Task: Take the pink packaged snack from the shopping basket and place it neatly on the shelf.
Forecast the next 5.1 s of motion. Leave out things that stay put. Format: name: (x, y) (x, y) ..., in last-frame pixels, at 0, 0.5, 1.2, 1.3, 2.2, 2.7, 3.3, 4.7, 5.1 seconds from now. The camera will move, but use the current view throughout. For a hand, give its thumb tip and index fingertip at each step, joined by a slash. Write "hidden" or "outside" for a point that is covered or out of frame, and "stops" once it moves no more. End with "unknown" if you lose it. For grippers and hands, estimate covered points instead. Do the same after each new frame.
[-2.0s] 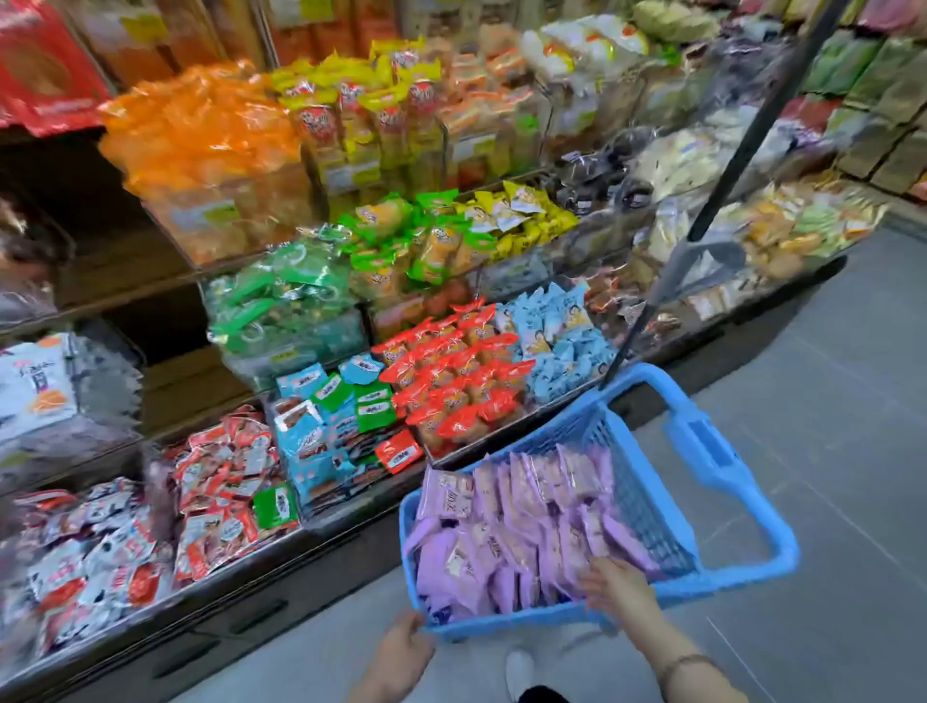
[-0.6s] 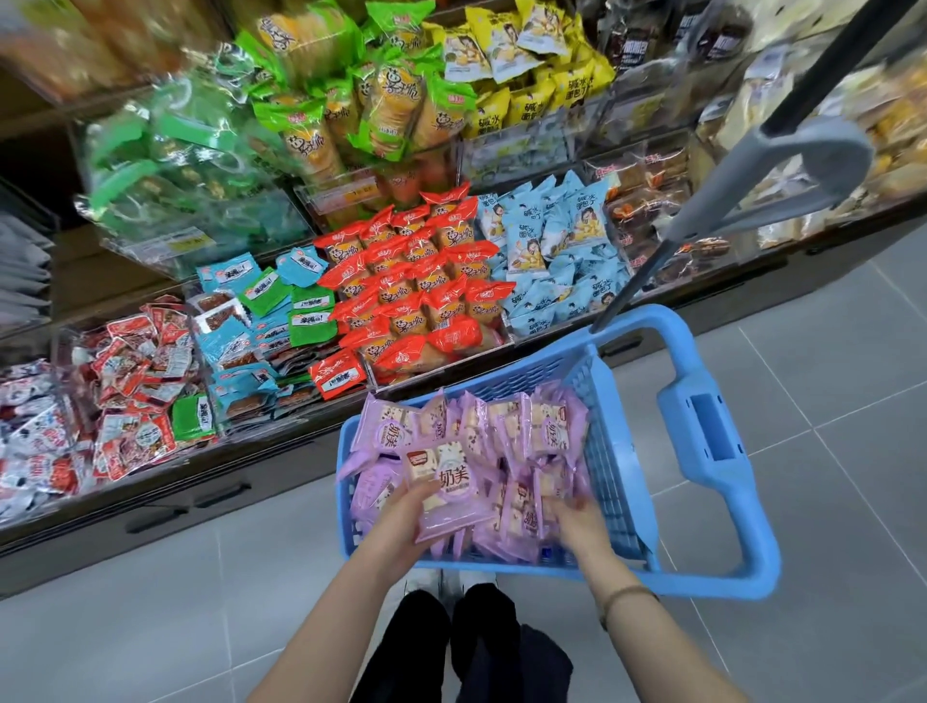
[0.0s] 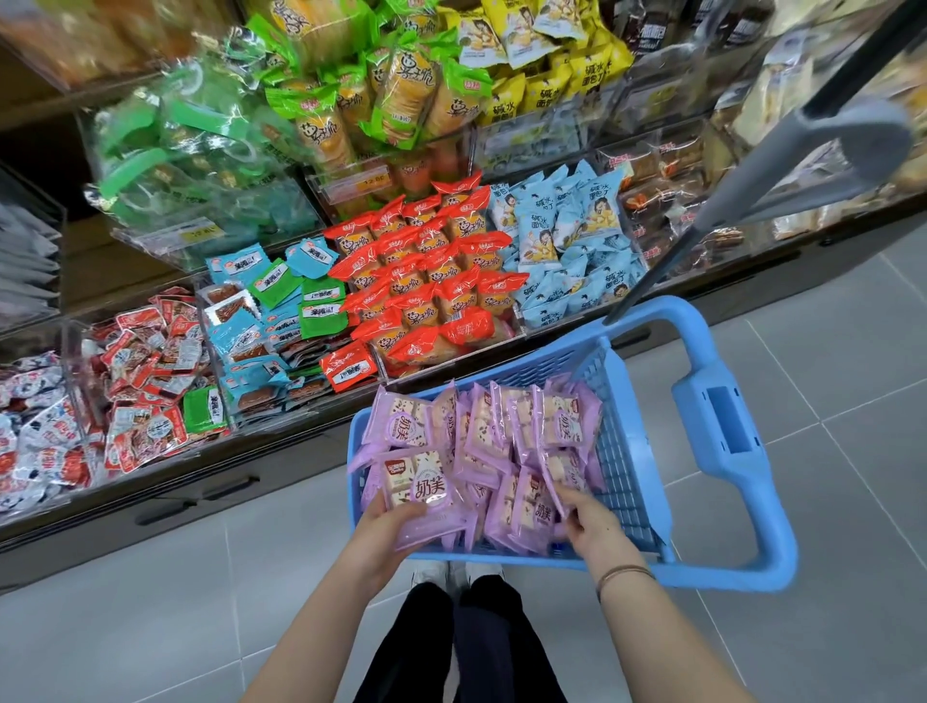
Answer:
pink snack packet: hidden hidden hidden hidden (569, 480) (561, 511) (547, 486) outside outside
pink snack packet: hidden hidden (534, 502) (530, 502) (449, 521) (388, 547) (282, 546) outside outside
pink snack packet: (565, 478) (539, 489) (411, 524) (408, 527) hidden hidden hidden hidden hidden
pink snack packet: (422, 493) (445, 491) hidden hidden hidden hidden hidden hidden hidden
left hand: (429, 510)/(425, 481) (450, 493)/(442, 479) (411, 503)/(420, 498) (399, 500)/(414, 500) (449, 523)/(445, 500) (392, 551)/(398, 528) (312, 541)/(327, 515) outside outside
right hand: (544, 489)/(558, 493) (539, 523)/(552, 487) (528, 508)/(538, 514) (518, 503)/(532, 513) (547, 509)/(554, 500) (577, 518)/(571, 506) (564, 462)/(564, 456) outside outside

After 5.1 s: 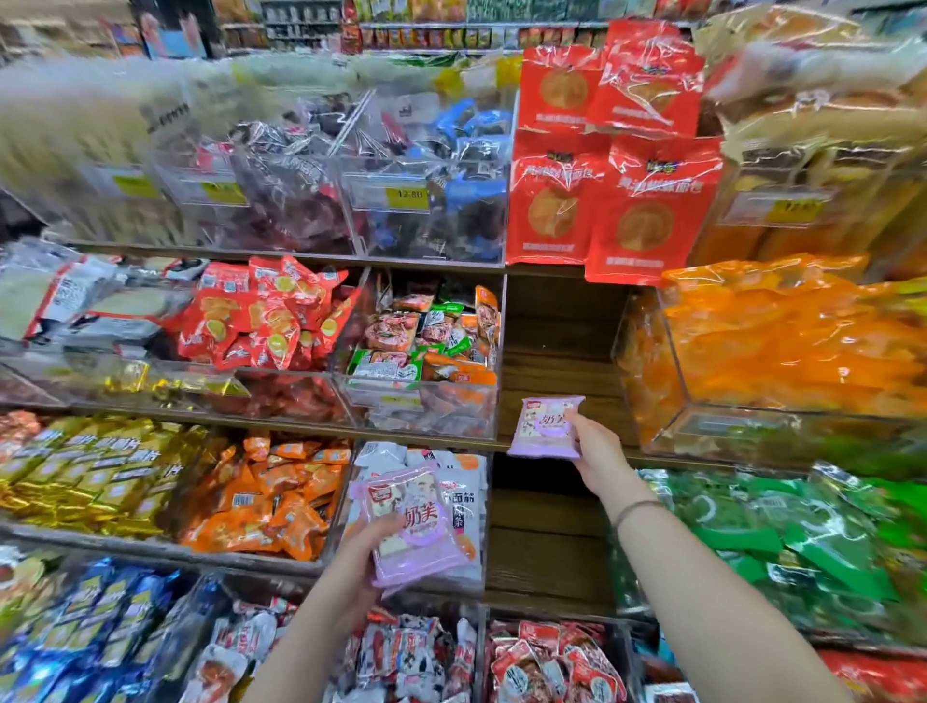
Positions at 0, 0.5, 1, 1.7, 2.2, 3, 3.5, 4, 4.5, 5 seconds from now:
pink snack packet: (546, 426) (530, 383) (529, 361) (529, 370) stops
pink snack packet: (410, 525) (422, 481) (426, 477) (568, 445) (599, 421) (583, 364) (579, 357) stops
pink snack packet: hidden hidden hidden (472, 518) (471, 523) (471, 523) (474, 518) (543, 502) (551, 366) (531, 355)
left hand: (412, 524)/(412, 509) (425, 484)/(424, 484) (430, 482)/(432, 485) (487, 505)/(469, 501) (484, 515)/(469, 508) (484, 518)/(460, 505) (465, 486)/(468, 506) (467, 513)/(463, 510) (467, 518)/(459, 511) (468, 523)/(463, 513)
right hand: (560, 414)/(558, 418) (532, 425)/(535, 391) (531, 386)/(542, 359) (581, 454)/(579, 458) (600, 465)/(637, 438) (568, 405)/(575, 378) (504, 487)/(520, 473) (563, 514)/(554, 500) (558, 371)/(560, 370) (566, 372)/(573, 354)

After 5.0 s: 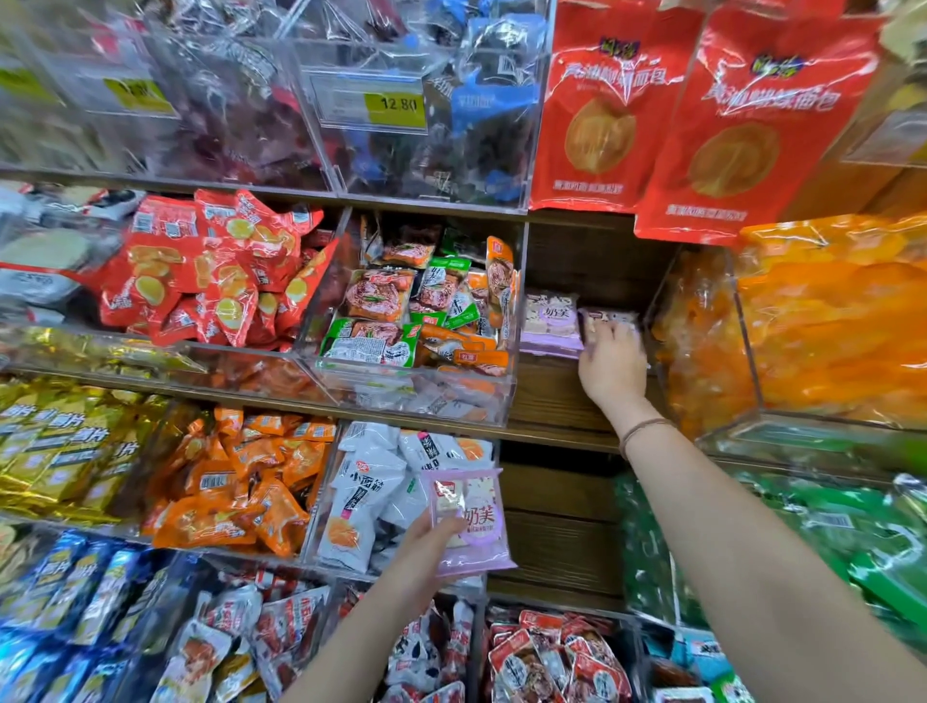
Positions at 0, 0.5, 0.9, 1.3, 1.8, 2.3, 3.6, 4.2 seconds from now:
pink snack packet: (610, 326) (615, 346) stops
pink snack packet: (468, 520) (468, 518) (513, 506) (607, 432) (622, 328) (624, 324) (638, 349) (638, 349)
left hand: (470, 524)/(464, 509) (472, 522)/(460, 506) (515, 498)/(516, 489) (488, 364)/(464, 355) (487, 357)/(458, 365) (490, 355)/(459, 364) outside outside
right hand: (592, 345)/(601, 322) (584, 386)/(592, 362) (540, 530)/(531, 531) (631, 451)/(620, 447) (645, 348)/(636, 358) (618, 353)/(614, 364) outside outside

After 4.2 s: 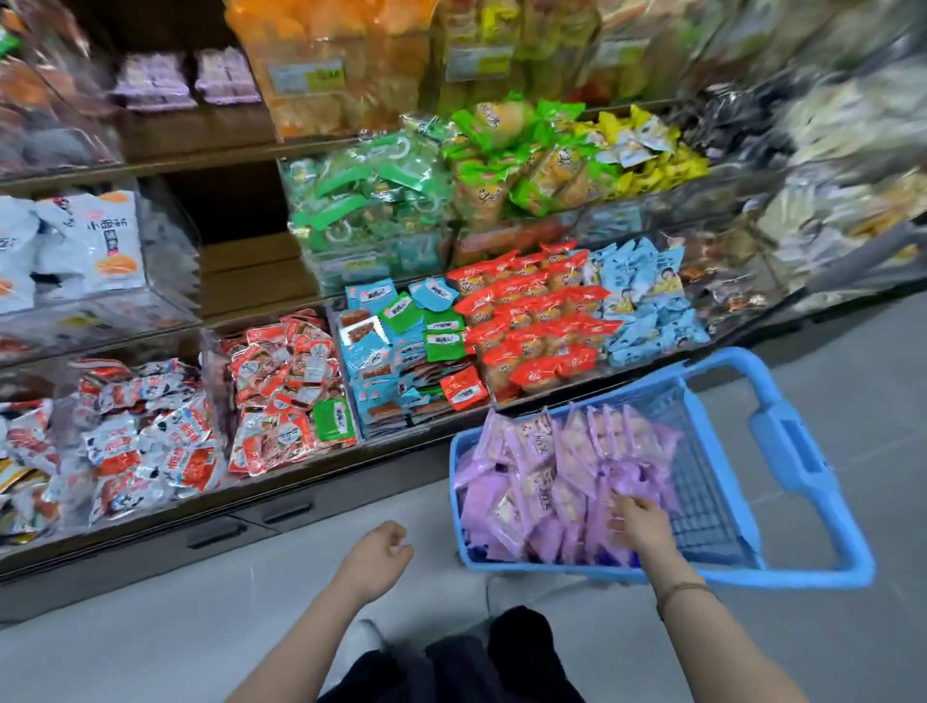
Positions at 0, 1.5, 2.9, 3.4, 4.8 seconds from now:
pink snack packet: hidden hidden hidden (615, 513) (485, 469)
left hand: (408, 545)/(406, 535) (572, 439)/(569, 444) (560, 455)/(529, 459) (538, 464)/(535, 469) (501, 476)/(491, 471)
right hand: (620, 507)/(614, 513) (609, 460)/(599, 453) (616, 478)/(606, 494) (619, 526)/(619, 530) (621, 445)/(609, 457)

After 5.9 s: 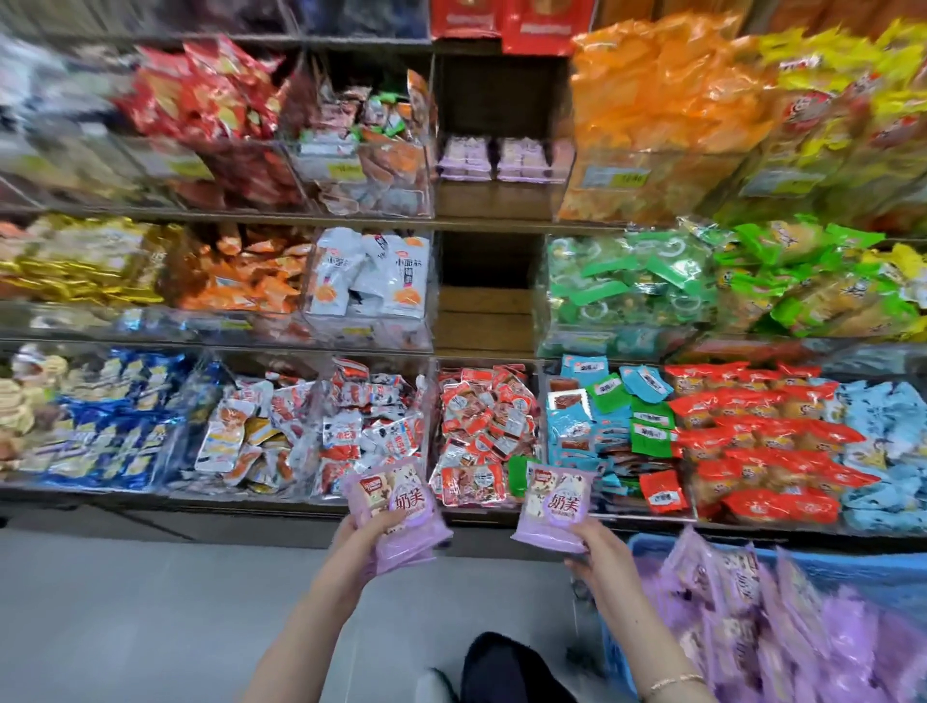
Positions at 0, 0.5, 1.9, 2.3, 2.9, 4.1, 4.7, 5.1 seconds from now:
pink snack packet: (555, 507) (507, 327) (465, 139) (467, 149) stops
pink snack packet: (395, 510) (390, 330) (394, 114) (394, 106) (520, 153) stops
pink snack packet: hidden hidden hidden hidden (403, 109) (387, 94) (477, 131) (466, 125)
left hand: (413, 525)/(407, 505) (396, 314)/(384, 322) (389, 98)/(382, 88) (391, 97)/(384, 88) (406, 117)/(394, 101) (391, 96)/(382, 82) (379, 86)/(387, 80) (379, 81)/(385, 67)
right hand: (567, 529)/(554, 522) (520, 338)/(521, 335) (484, 145)/(487, 149) (397, 107)/(404, 97) (518, 145)/(519, 159) (391, 122)/(406, 111) (483, 138)/(489, 149) (482, 124)/(495, 130)

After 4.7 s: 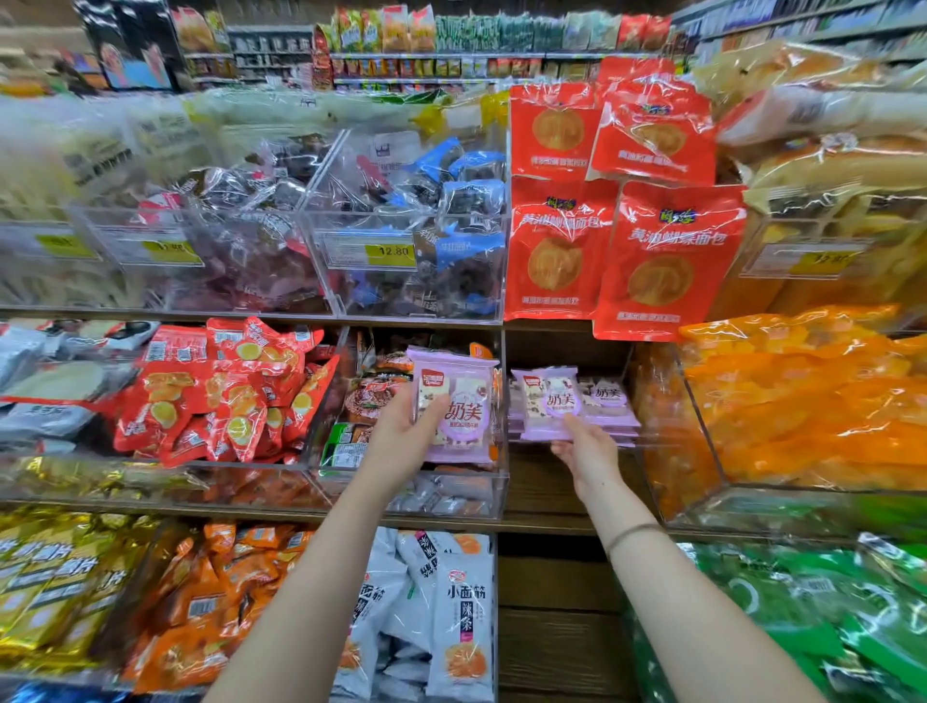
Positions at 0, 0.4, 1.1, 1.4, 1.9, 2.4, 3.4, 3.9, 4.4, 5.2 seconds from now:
pink snack packet: (550, 401) (533, 387) (534, 391) (535, 393) (535, 393) (535, 393) (535, 393) (535, 393) (535, 393) hidden
pink snack packet: (453, 407) (454, 406) (534, 389) (601, 409) (602, 396) (602, 396) (602, 396) (602, 396) (602, 396) hidden
left hand: (445, 394)/(453, 381) (446, 391)/(454, 374) (512, 438)/(490, 433) (512, 461)/(476, 471) (512, 457)/(478, 466) (510, 457)/(478, 467) outside outside outside outside
right hand: (562, 416)/(565, 418) (555, 391)/(567, 391) (561, 419)/(555, 411) (616, 425)/(607, 429) (615, 434)/(608, 430) (585, 429)/(588, 441) outside outside unknown

